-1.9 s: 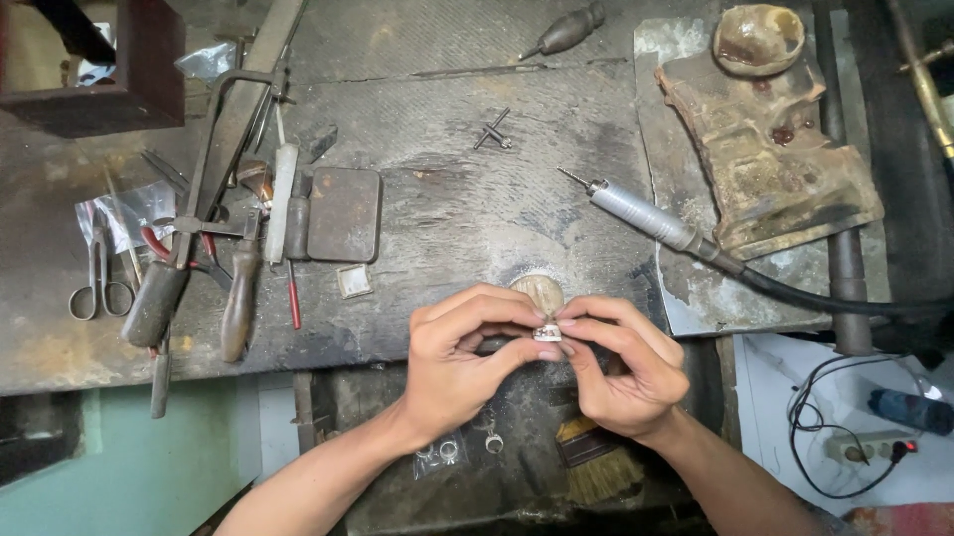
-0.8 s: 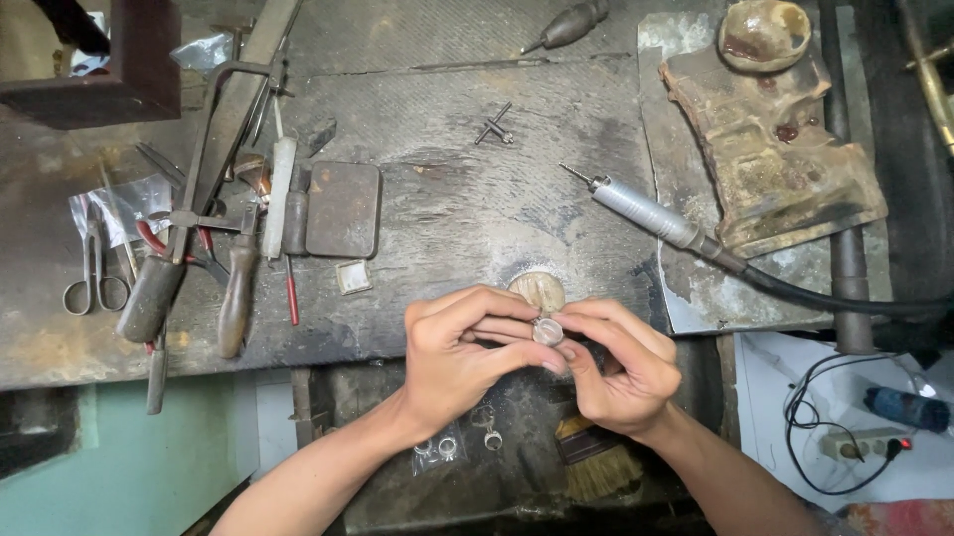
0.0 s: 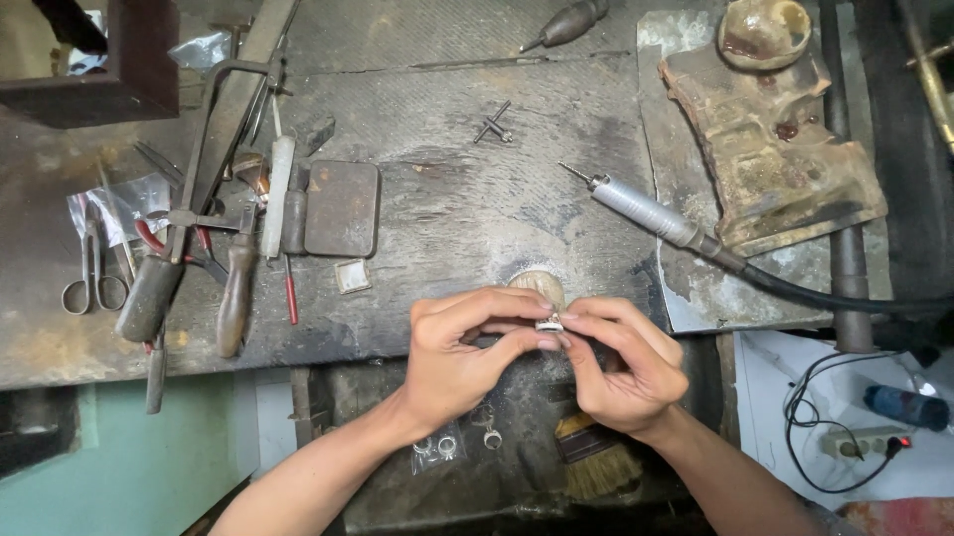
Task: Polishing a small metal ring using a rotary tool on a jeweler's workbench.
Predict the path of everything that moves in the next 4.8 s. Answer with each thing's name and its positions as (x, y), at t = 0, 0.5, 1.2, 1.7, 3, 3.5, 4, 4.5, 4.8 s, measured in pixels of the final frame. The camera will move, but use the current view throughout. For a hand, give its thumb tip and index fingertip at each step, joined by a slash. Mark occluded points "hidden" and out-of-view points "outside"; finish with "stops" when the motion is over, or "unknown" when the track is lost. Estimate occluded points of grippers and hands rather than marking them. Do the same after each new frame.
small silver ring: (550, 323) (550, 326) (552, 320) (550, 323) (542, 310) (535, 308) (527, 278) (530, 271) (535, 273)
left hand: (556, 334)/(546, 307) (553, 328)/(548, 319) (557, 340)/(544, 297) (554, 343)/(536, 304) (552, 321)/(532, 310) (553, 334)/(532, 293) (536, 293)/(521, 271) (553, 290)/(540, 259) (531, 280)/(541, 264)
right hand: (560, 319)/(563, 322) (562, 317)/(565, 328) (559, 323)/(564, 318) (559, 326)/(563, 318) (561, 308)/(561, 316) (569, 307)/(564, 319) (605, 264)/(639, 233) (592, 257)/(622, 222) (614, 250)/(655, 205)

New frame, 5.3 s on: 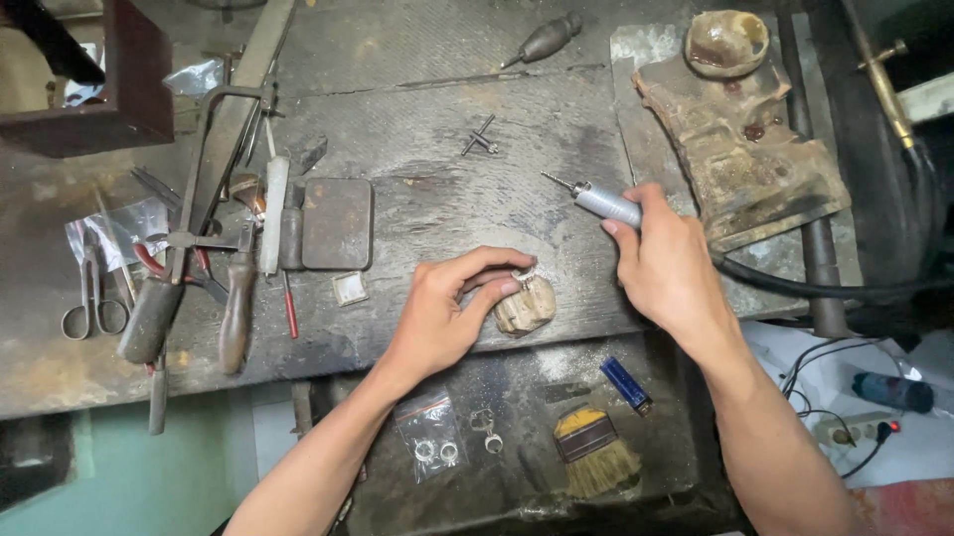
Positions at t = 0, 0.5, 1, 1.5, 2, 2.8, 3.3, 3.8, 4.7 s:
silver rotary tool handpiece: (626, 213) (684, 349) (762, 426) (725, 300) (662, 317) (653, 316) stops
left hand: (516, 279)/(530, 262) (514, 280)/(533, 266) (514, 280)/(530, 265) (510, 282)/(518, 242) (514, 283)/(534, 274) (521, 288)/(529, 286) (523, 288)/(529, 287) (520, 286)/(513, 291) (523, 285)/(512, 293)
right hand: (610, 221)/(622, 207) (685, 344)/(686, 326) (727, 422)/(818, 396) (698, 287)/(756, 276) (645, 315)/(696, 303) (629, 315)/(690, 304) (626, 318)/(689, 304) (613, 309)/(661, 292) (619, 311)/(669, 295)

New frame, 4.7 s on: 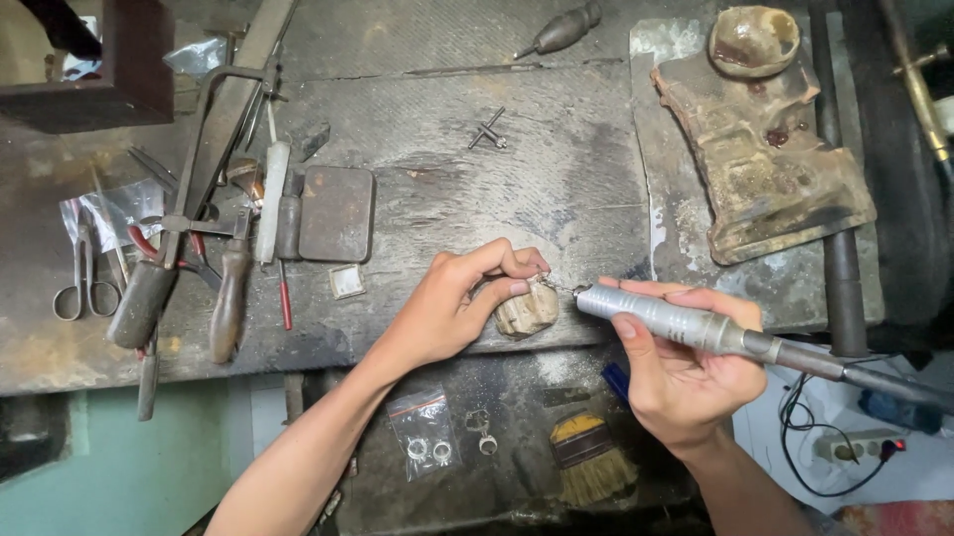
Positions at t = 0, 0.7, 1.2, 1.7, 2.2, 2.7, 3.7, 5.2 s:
silver rotary tool handpiece: (660, 319) (655, 318) (751, 348) (671, 330) (660, 323) stops
right hand: (622, 314)/(675, 300) (600, 313)/(658, 296) (705, 328)/(796, 321) (630, 322)/(690, 311) (617, 314)/(680, 304) (619, 314)/(684, 306) (615, 311)/(679, 303) (598, 310)/(657, 295)

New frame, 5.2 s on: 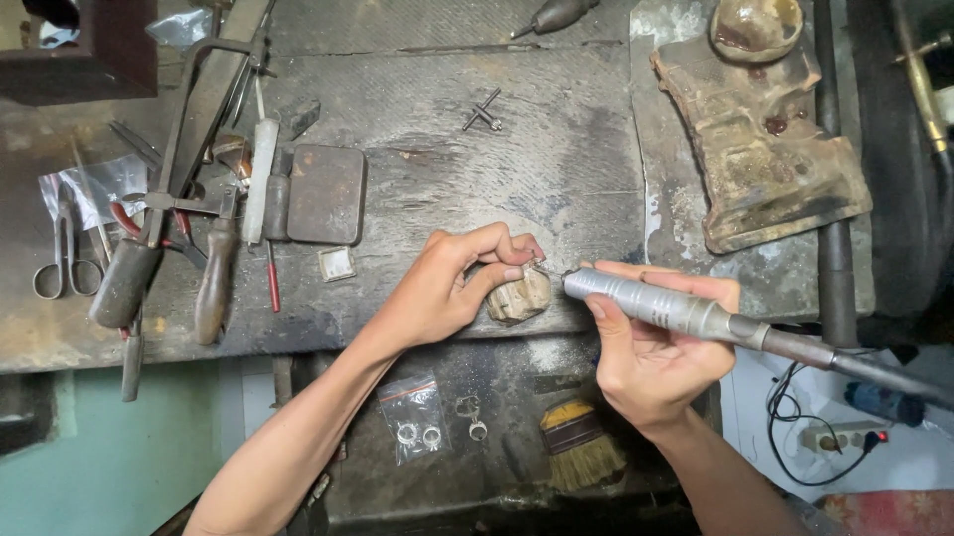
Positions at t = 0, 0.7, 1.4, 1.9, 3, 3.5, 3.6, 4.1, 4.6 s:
silver rotary tool handpiece: (648, 304) (676, 305) (649, 310) (630, 309) (656, 325) (639, 318) (636, 320) (627, 315) (676, 336)
right hand: (592, 293)/(651, 279) (636, 294)/(702, 282) (604, 301)/(677, 299) (578, 299)/(646, 290) (611, 313)/(687, 313) (592, 305)/(662, 308) (586, 304)/(654, 309) (571, 303)/(640, 297) (635, 323)/(714, 321)

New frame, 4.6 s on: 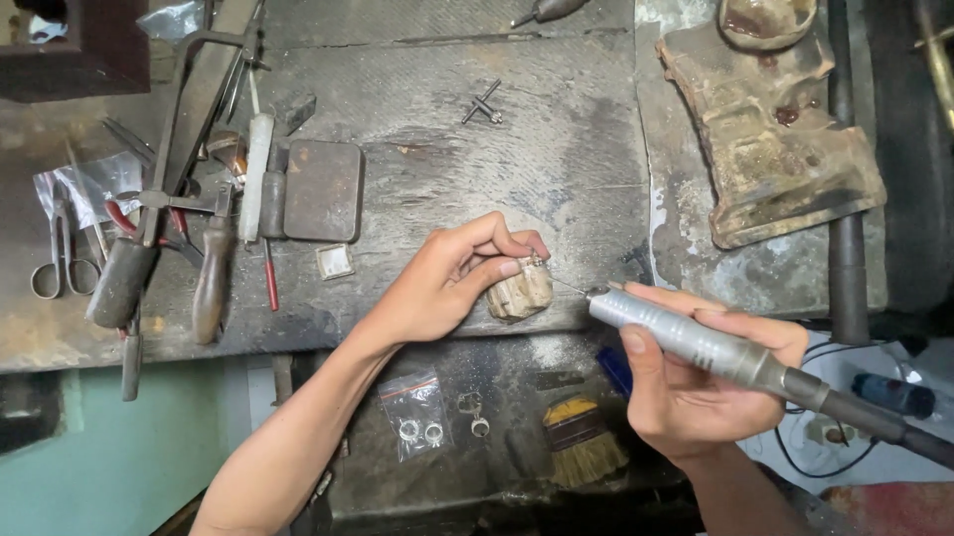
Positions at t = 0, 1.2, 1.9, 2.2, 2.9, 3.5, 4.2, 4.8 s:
silver rotary tool handpiece: (680, 335) (640, 314) (636, 306) (634, 307) (637, 315) (670, 323) (642, 314) (636, 309)
right hand: (637, 322)/(719, 320) (595, 304)/(663, 300) (578, 296)/(645, 283) (576, 296)/(638, 284) (579, 303)/(645, 293) (627, 314)/(708, 316) (590, 305)/(659, 297) (571, 300)/(636, 287)

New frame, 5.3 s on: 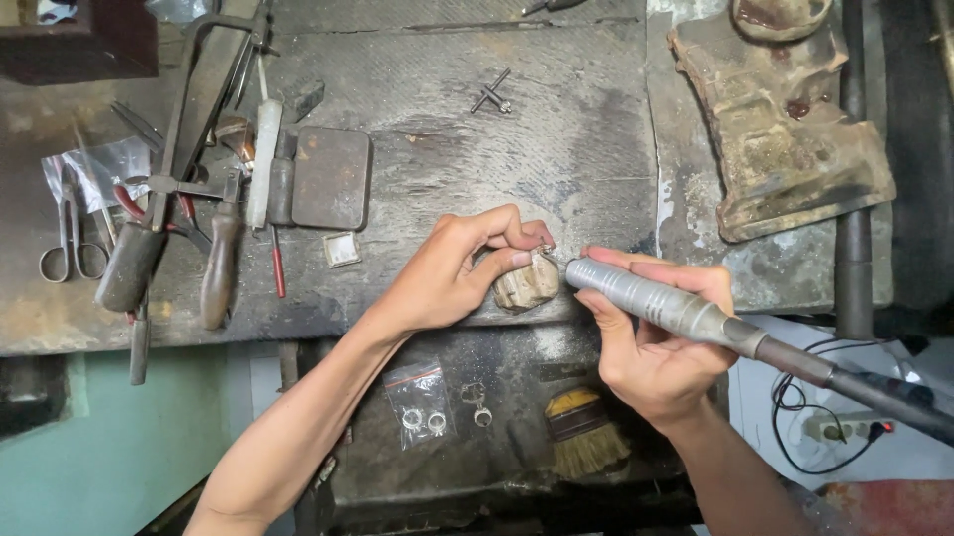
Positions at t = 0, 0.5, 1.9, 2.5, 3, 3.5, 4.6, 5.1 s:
small silver ring: (543, 250) (543, 250) (543, 251) (545, 251) (534, 244) (529, 244) (513, 221) (519, 225)
silver rotary tool handpiece: (645, 299) (694, 316) (648, 296) (709, 323) (702, 290) (691, 277) stops
left hand: (527, 254)/(515, 259) (525, 254)/(515, 260) (528, 256)/(515, 259) (528, 254)/(524, 256) (525, 253)/(534, 223) (525, 257)/(526, 214) (502, 224)/(515, 204) (510, 238)/(521, 209)
right hand: (583, 290)/(643, 278) (643, 302)/(735, 302) (582, 290)/(638, 268) (659, 308)/(723, 298) (666, 286)/(741, 273) (656, 272)/(723, 260) stops

